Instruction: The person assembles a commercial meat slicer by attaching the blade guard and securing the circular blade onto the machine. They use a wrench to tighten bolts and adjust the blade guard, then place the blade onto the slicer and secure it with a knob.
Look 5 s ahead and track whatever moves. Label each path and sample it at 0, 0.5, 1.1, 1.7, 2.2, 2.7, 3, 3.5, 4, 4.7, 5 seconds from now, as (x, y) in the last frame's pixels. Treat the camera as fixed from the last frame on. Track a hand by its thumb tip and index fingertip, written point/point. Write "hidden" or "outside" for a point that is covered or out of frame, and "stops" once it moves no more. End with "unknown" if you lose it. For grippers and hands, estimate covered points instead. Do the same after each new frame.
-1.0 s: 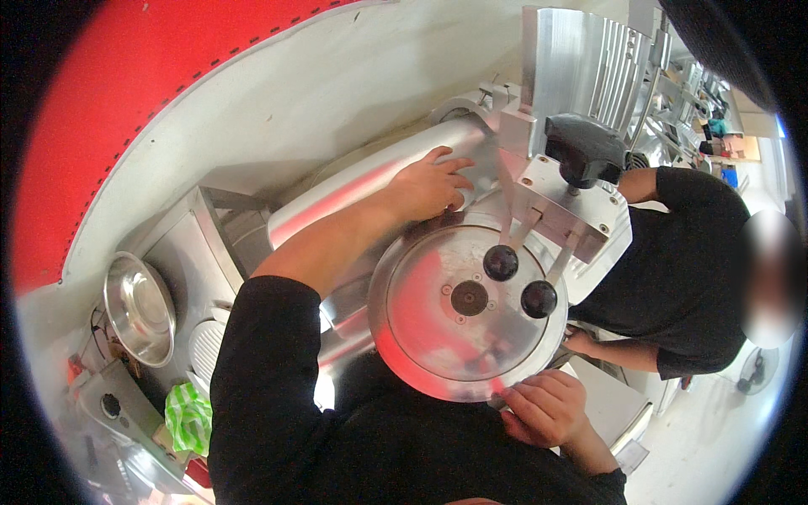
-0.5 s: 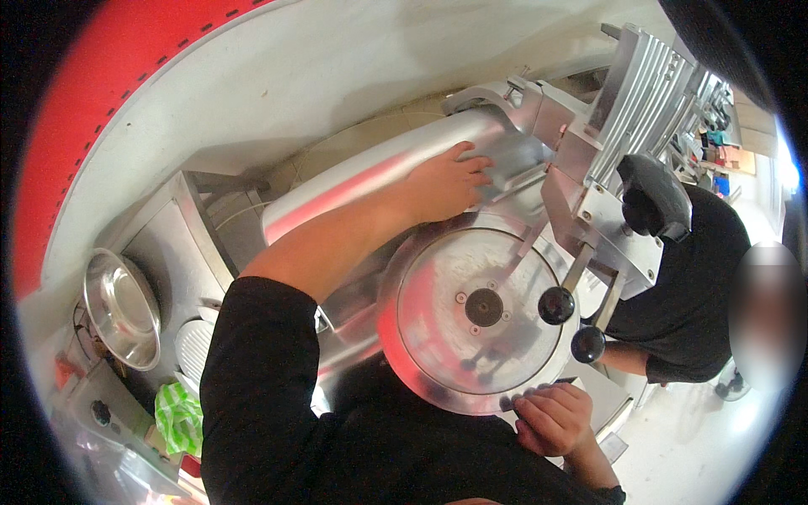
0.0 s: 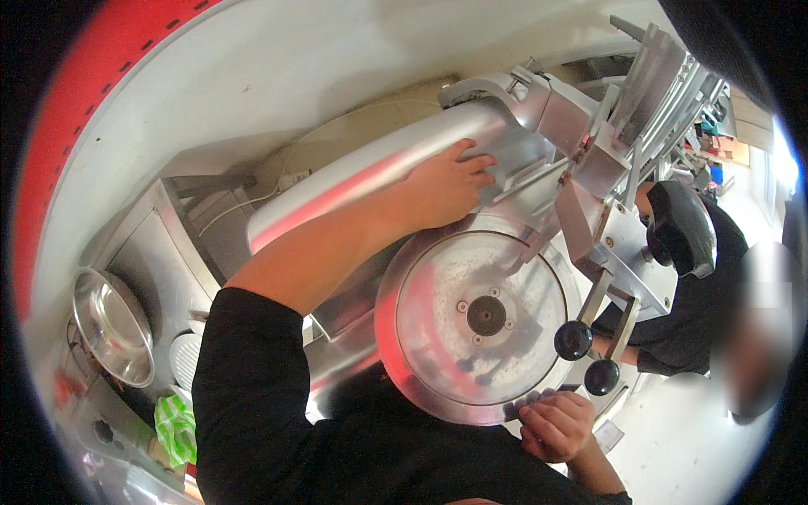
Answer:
left hand: (466, 205)/(461, 204) (466, 203)/(467, 201) (465, 206)/(467, 203) (462, 206)/(461, 205) (461, 204)/(461, 203) (463, 204)/(461, 205) (462, 202)/(460, 205) (465, 207)/(466, 206) (461, 208)/(459, 210) (464, 199)/(480, 195) (386, 218)/(402, 185)

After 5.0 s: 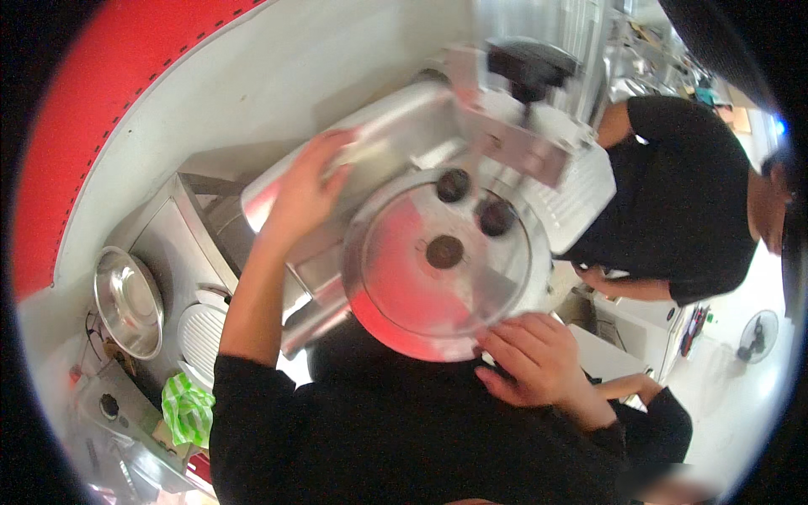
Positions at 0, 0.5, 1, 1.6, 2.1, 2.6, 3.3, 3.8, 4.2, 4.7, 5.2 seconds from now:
small metal wrench: hidden hidden hidden hidden hidden hidden (270, 390) (270, 390) (270, 390) (270, 390) (267, 371)
left hand: (345, 171)/(354, 143) (335, 321)/(325, 297) (333, 294)/(328, 274) (332, 284)/(326, 273) (321, 270)/(330, 281) (326, 285)/(321, 274) (329, 267)/(336, 273) (338, 280)/(334, 271) (343, 261)/(344, 255) (286, 386)/(278, 386) (272, 377)/(268, 379)
right hand: (484, 366)/(486, 339) (551, 282)/(548, 271) (544, 274)/(543, 262) (537, 267)/(539, 253) (538, 266)/(539, 253) (541, 263)/(538, 252) (546, 260)/(544, 253) (547, 261)/(544, 253) (547, 261)/(548, 244) (519, 285)/(518, 275) (304, 395)/(299, 386)

